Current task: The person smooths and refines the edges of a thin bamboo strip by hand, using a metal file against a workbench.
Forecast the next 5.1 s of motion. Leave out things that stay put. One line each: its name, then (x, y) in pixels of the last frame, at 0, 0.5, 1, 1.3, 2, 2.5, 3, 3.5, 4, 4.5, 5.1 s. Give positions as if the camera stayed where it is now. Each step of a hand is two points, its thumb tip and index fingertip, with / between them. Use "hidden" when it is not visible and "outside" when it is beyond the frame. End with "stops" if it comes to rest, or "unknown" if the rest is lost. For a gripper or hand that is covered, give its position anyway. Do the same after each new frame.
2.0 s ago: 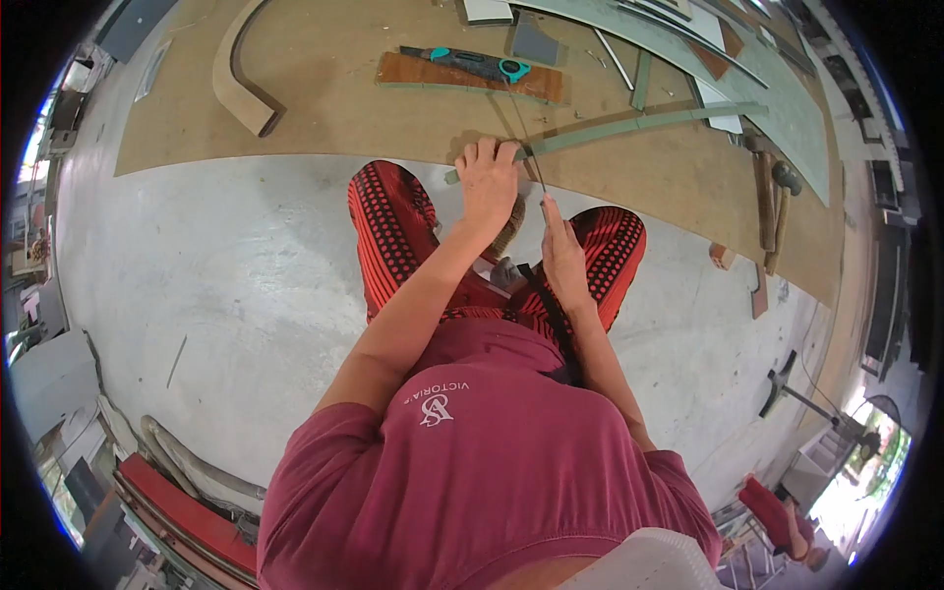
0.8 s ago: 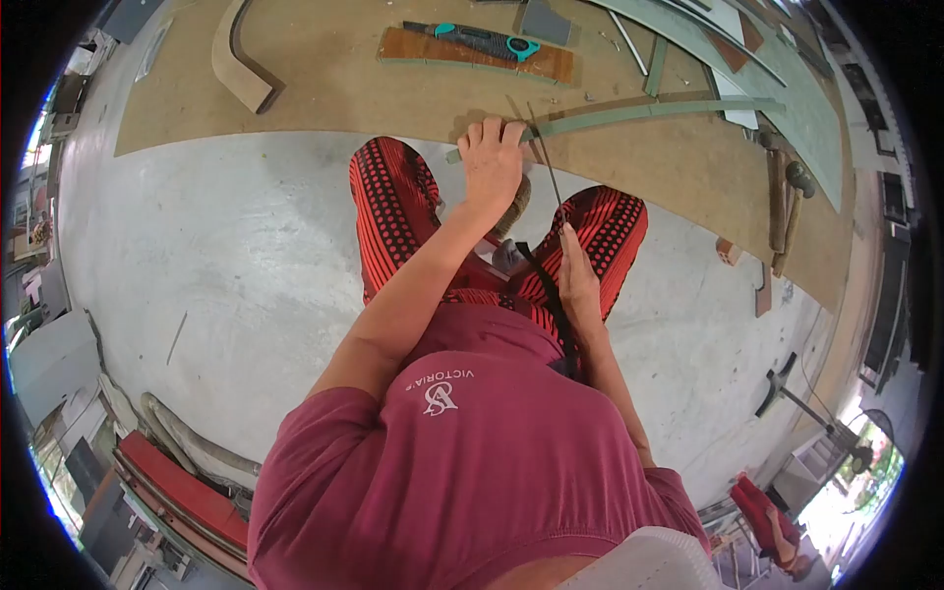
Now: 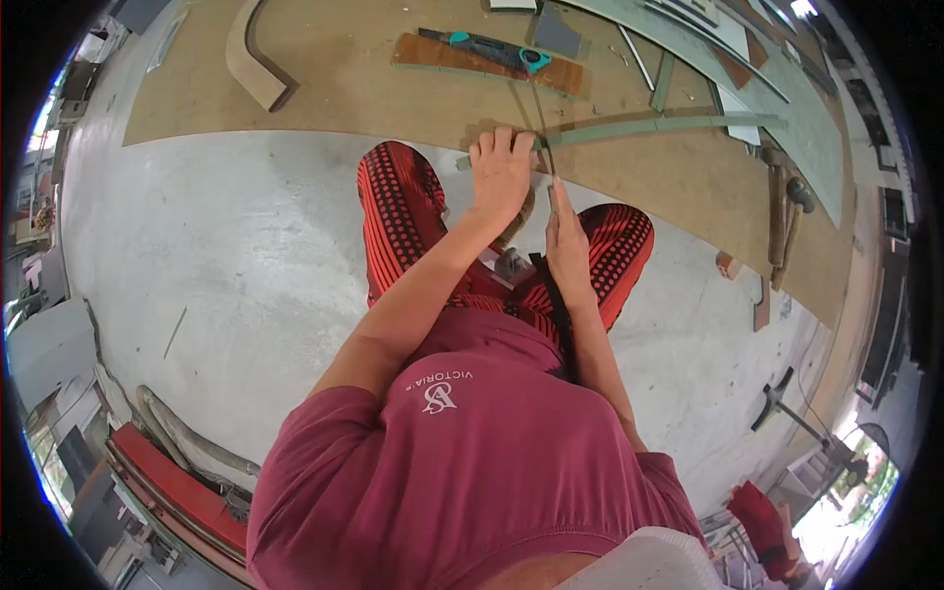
long thin green strip: (625, 128) (622, 129) (623, 129) (619, 129) (624, 128) (626, 129) (631, 127) (625, 126) (621, 125) (549, 131) (572, 129)
metal file with wooden handle: (549, 152) (553, 172) (550, 161) (557, 181) (550, 159) (549, 157) (556, 185) (554, 175) (588, 157) (570, 196) (573, 216)
left hand: (530, 158)/(531, 136) (529, 157)/(531, 137) (528, 158)/(529, 138) (528, 158)/(529, 138) (529, 157)/(525, 136) (528, 158)/(526, 138) (533, 157)/(529, 140) (526, 153)/(524, 134) (530, 154)/(525, 133) (425, 170)/(417, 148) (563, 136)/(555, 125)
right hand: (554, 217)/(559, 178) (555, 238)/(562, 203) (556, 227)/(559, 190) (563, 250)/(567, 216) (555, 223)/(560, 186) (554, 227)/(561, 192) (556, 248)/(576, 222) (549, 230)/(563, 213) (580, 216)/(580, 204) (576, 256)/(566, 241) (579, 258)/(574, 248)

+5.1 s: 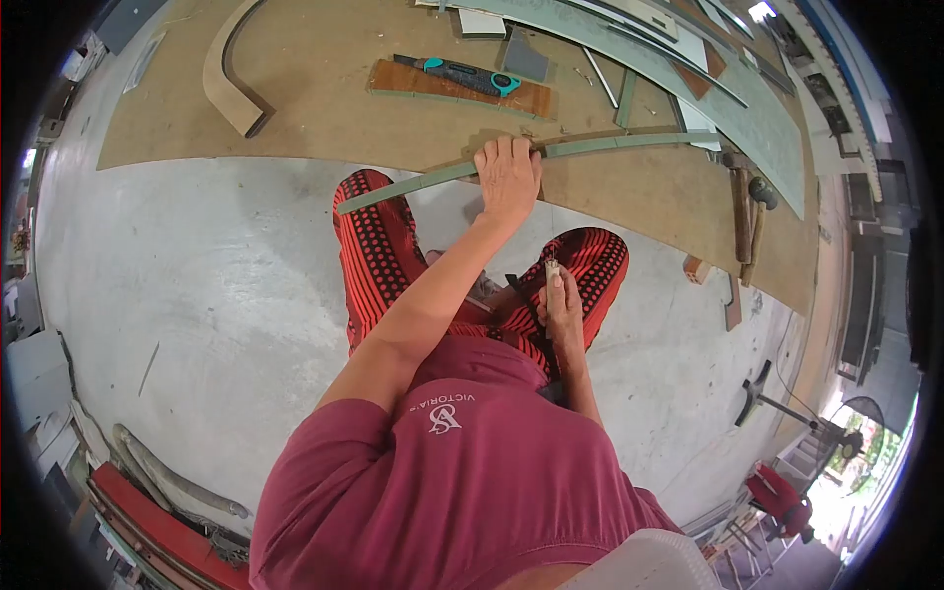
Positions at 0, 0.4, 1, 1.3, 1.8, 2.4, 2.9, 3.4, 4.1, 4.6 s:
long thin green strip: (543, 150) (545, 164) (534, 161) (531, 162) (511, 143) (518, 140) (520, 142) (533, 152) stops
metal file with wooden handle: (547, 236) (559, 235) (544, 247) (548, 244) (551, 240) (553, 242) (563, 268) (570, 210) (702, 193) (701, 234)
left hand: (535, 158)/(528, 147) (537, 167)/(530, 158) (541, 171)/(537, 162) (540, 169)/(535, 159) (539, 166)/(532, 156) (538, 166)/(527, 155) (539, 165)/(531, 152) (577, 236)/(562, 229) (708, 201)/(685, 216) (703, 243)/(681, 250)
right hand: (557, 276)/(549, 267) (570, 283)/(557, 277) (559, 292)/(557, 282) (555, 291)/(549, 282) (553, 293)/(543, 280) (564, 288)/(553, 276) (564, 317)/(557, 296) (552, 296)/(567, 270) (619, 337)/(620, 322) (471, 420)/(463, 419)

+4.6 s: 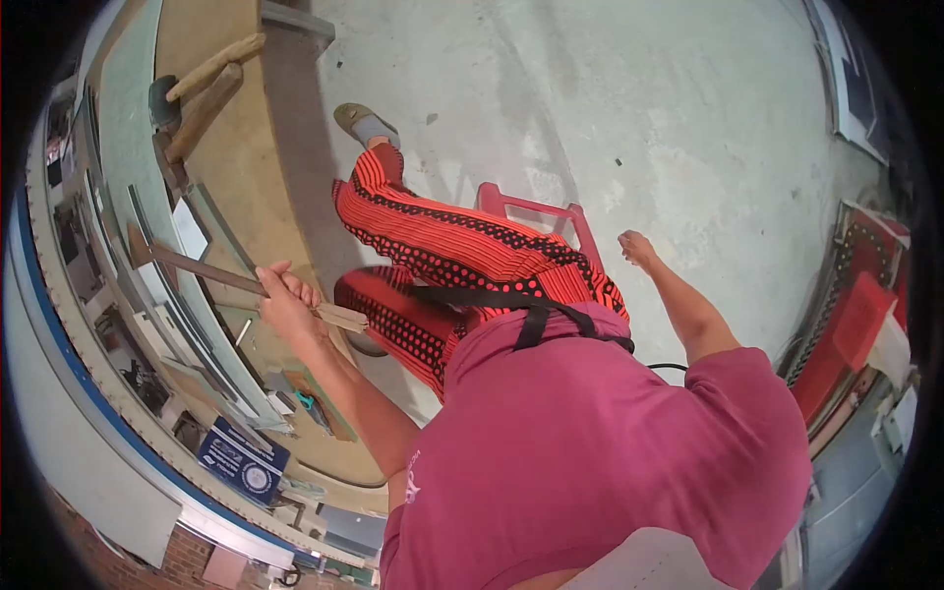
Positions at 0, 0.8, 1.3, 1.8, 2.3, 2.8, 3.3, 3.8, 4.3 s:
long thin green strip: (243, 263) (243, 263) (243, 263) (243, 263) (243, 263) (243, 263) (243, 263) (330, 363) (319, 341)
metal file with wooden handle: (254, 286) (270, 335) (308, 349) (345, 345) (344, 382) (355, 357) (346, 356) (351, 354) (352, 343)
left hand: (256, 267)/(284, 265) (272, 318)/(297, 315) (306, 334)/(331, 319) (358, 353)/(380, 325) (346, 396)/(350, 366) (369, 359)/(377, 333) (369, 392)/(360, 380) (336, 371)/(323, 378) (331, 348)/(315, 357)
right hand: (616, 240)/(617, 243) (565, 241)/(568, 238) (467, 193)/(463, 187) (440, 351)/(419, 326) (414, 364)/(397, 350) (426, 349)/(384, 344) (400, 356)/(375, 341) (395, 352)/(367, 346) (399, 337)/(367, 342)

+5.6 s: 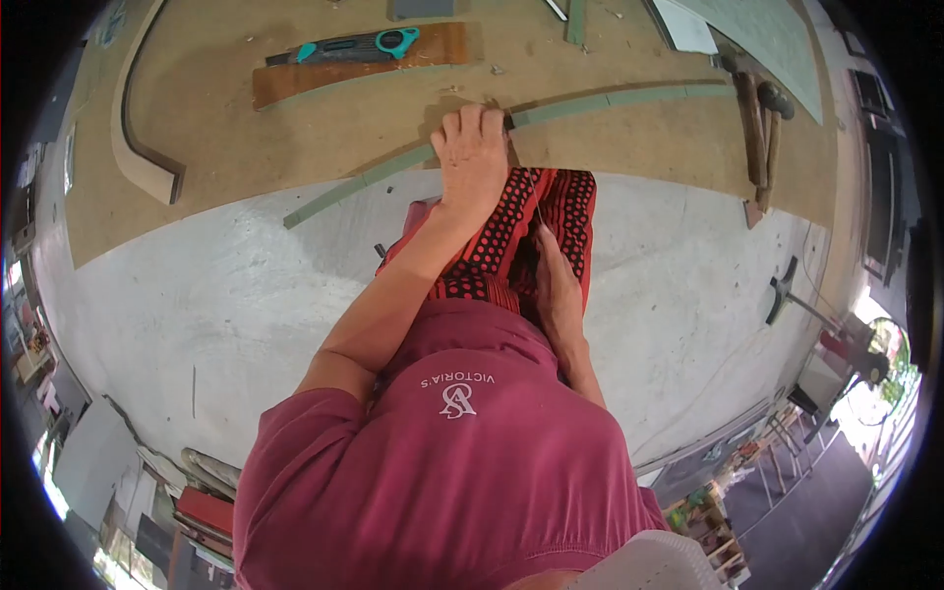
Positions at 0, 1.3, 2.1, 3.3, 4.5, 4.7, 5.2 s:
long thin green strip: (510, 121) (485, 112) (468, 113) stops
metal file with wooden handle: (528, 192) (512, 181) (573, 174) (571, 170) (638, 199) (638, 192) (638, 181)
left hand: (500, 139)/(498, 115) (463, 138)/(464, 113) (550, 107)/(548, 88) (551, 107)/(544, 88) (634, 127)/(630, 112) stops
right hand: (544, 263)/(545, 226) (533, 261)/(531, 223) (577, 254)/(583, 220) (573, 245)/(581, 212) (624, 262)/(641, 232) (625, 256)/(643, 226) (627, 243)/(642, 213)

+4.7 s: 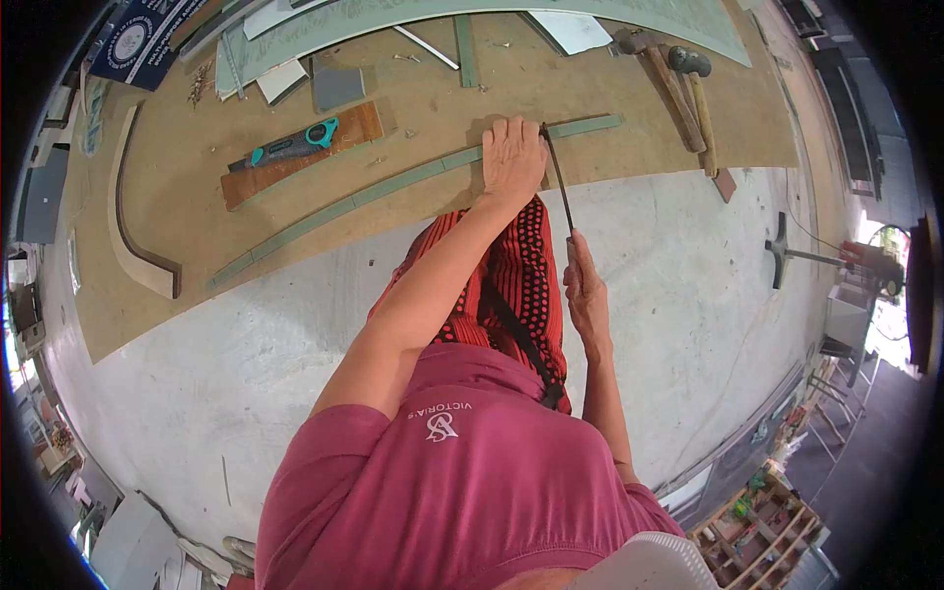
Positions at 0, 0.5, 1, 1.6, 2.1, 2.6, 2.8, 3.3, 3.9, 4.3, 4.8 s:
long thin green strip: (406, 177) (406, 177) (402, 176) (402, 176) (399, 175) (396, 177) (421, 172) (421, 175) (419, 176) (424, 172) (453, 162)
metal file with wooden handle: (565, 201) (561, 190) (557, 180) (562, 208) (572, 229) (540, 217) (522, 207) (518, 209) (510, 181) (552, 267) (517, 230)
left hand: (541, 141)/(534, 129) (541, 143)/(532, 132) (539, 143)/(531, 134) (541, 145)/(532, 137) (542, 144)/(533, 135) (416, 187)/(406, 166) (464, 168)/(460, 149) (470, 166)/(463, 149) (470, 167)/(464, 149) (474, 164)/(465, 148) (432, 177)/(409, 149)
right hand: (571, 264)/(579, 231) (568, 251)/(573, 218) (563, 248)/(568, 214) (565, 269)/(575, 234) (573, 290)/(584, 258) (546, 285)/(552, 251) (527, 277)/(534, 242) (529, 276)/(532, 245) (523, 248)/(523, 217) (550, 326)/(555, 298) (525, 297)/(528, 264)

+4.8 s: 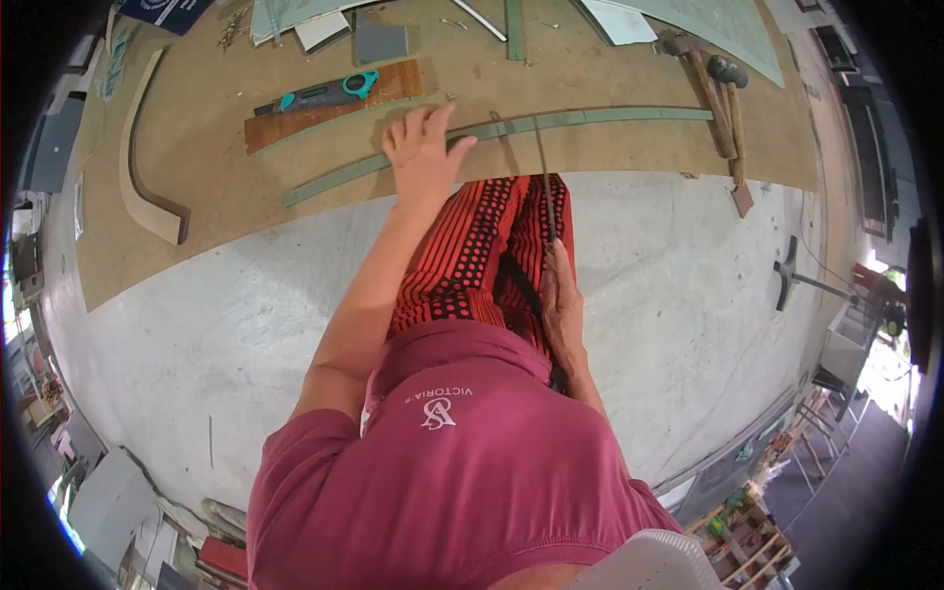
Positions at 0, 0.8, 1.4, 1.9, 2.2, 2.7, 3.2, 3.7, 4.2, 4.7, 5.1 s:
long thin green strip: (494, 128) (486, 131) (496, 129) (492, 118) (523, 105) (514, 109) (529, 101) stops
metal file with wooden handle: (550, 206) (510, 173) (516, 192) (521, 178) (564, 164) (562, 162) (517, 174) (492, 187) (482, 202) (472, 190) (464, 185)
left hand: (470, 140)/(451, 109) (470, 146)/(459, 130) (469, 147)/(459, 130) (456, 146)/(443, 129) (508, 122)/(499, 105) (406, 175)/(394, 155) (432, 159)/(421, 139) (441, 156)/(431, 139) stops
right hand: (550, 274)/(557, 241) (519, 243)/(521, 209) (532, 257)/(533, 221) (536, 251)/(534, 215) (570, 225)/(577, 192) (570, 228)/(578, 192) (530, 238)/(530, 203) (510, 258)/(512, 222) (507, 268)/(502, 233) (493, 258)/(488, 220) (490, 246)/(484, 208)

